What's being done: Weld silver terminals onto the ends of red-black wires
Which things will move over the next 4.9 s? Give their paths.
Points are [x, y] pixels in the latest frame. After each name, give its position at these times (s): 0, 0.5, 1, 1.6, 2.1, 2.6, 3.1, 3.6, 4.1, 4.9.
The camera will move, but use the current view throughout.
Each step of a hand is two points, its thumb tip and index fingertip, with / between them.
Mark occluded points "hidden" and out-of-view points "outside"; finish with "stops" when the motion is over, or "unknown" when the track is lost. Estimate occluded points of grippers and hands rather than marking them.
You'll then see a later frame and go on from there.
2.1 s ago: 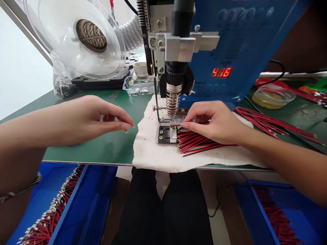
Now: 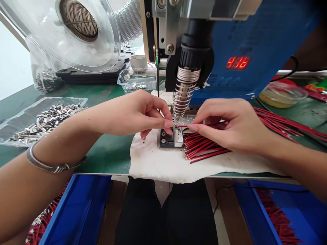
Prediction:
left hand: [174, 127]/[165, 131] [168, 129]/[168, 131] [169, 130]/[170, 132] [168, 130]/[170, 131] [168, 129]/[168, 131] [170, 129]/[168, 131] [168, 130]/[170, 130] [168, 130]/[170, 131] [168, 130]/[170, 130] [173, 128]/[170, 132]

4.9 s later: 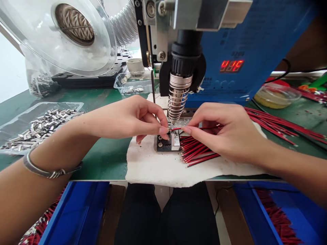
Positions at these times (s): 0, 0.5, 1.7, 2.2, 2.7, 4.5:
left hand: [169, 132]/[167, 136] [171, 133]/[167, 141] [173, 135]/[162, 143] [158, 113]/[139, 122] [160, 113]/[145, 120] [134, 137]/[129, 141]
right hand: [185, 130]/[190, 135] [189, 130]/[188, 133] [192, 130]/[187, 134] [193, 130]/[187, 136] [192, 130]/[187, 136] [198, 134]/[196, 139]

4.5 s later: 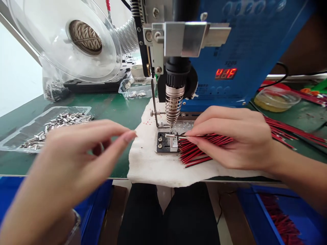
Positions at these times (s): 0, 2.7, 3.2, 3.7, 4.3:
red-black wire: [204, 136] [104, 137] stops
silver terminal: [170, 135] [116, 113] [116, 113] [116, 113] hidden
right hand: [193, 136]/[191, 141] [192, 133]/[188, 138] [193, 133]/[185, 136] [196, 134]/[189, 136] [192, 131]/[184, 133]

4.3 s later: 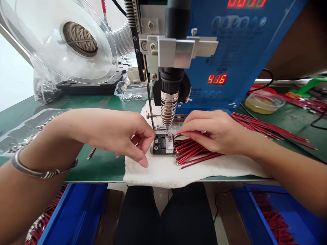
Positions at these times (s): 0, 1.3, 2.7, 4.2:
silver terminal: hidden [156, 140] [165, 134] [164, 134]
left hand: [147, 164]/[134, 156] [155, 143]/[154, 146] [167, 133]/[152, 147] [162, 136]/[152, 149]
right hand: [187, 134]/[180, 135] [180, 135]/[181, 138] stops

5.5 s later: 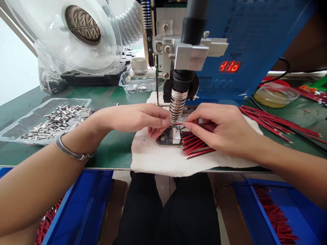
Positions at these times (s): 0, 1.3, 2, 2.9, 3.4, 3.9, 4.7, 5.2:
left hand: [170, 125]/[158, 136] [170, 126]/[158, 138] [169, 127]/[158, 139] [171, 125]/[159, 139] [160, 115]/[137, 126] [161, 107]/[144, 116] [165, 107]/[145, 115] [164, 106]/[144, 114]

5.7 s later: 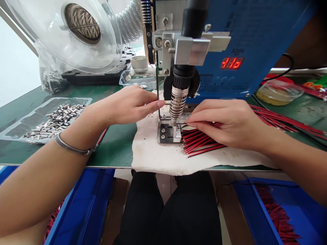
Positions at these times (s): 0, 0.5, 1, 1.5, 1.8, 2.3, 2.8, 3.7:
red-black wire: [203, 122] [203, 122] [203, 121] [205, 122] [210, 129] [199, 159] [132, 133] [124, 119]
silver terminal: [172, 125] [172, 125] [172, 124] [172, 125] [181, 123] [182, 160] [133, 108] [130, 106]
right hand: [194, 123]/[186, 128] [193, 123]/[186, 128] [193, 123]/[185, 126] [196, 122]/[191, 126] [200, 129]/[205, 136] [203, 162]/[197, 166] [198, 131]/[194, 134] [203, 132]/[200, 133]

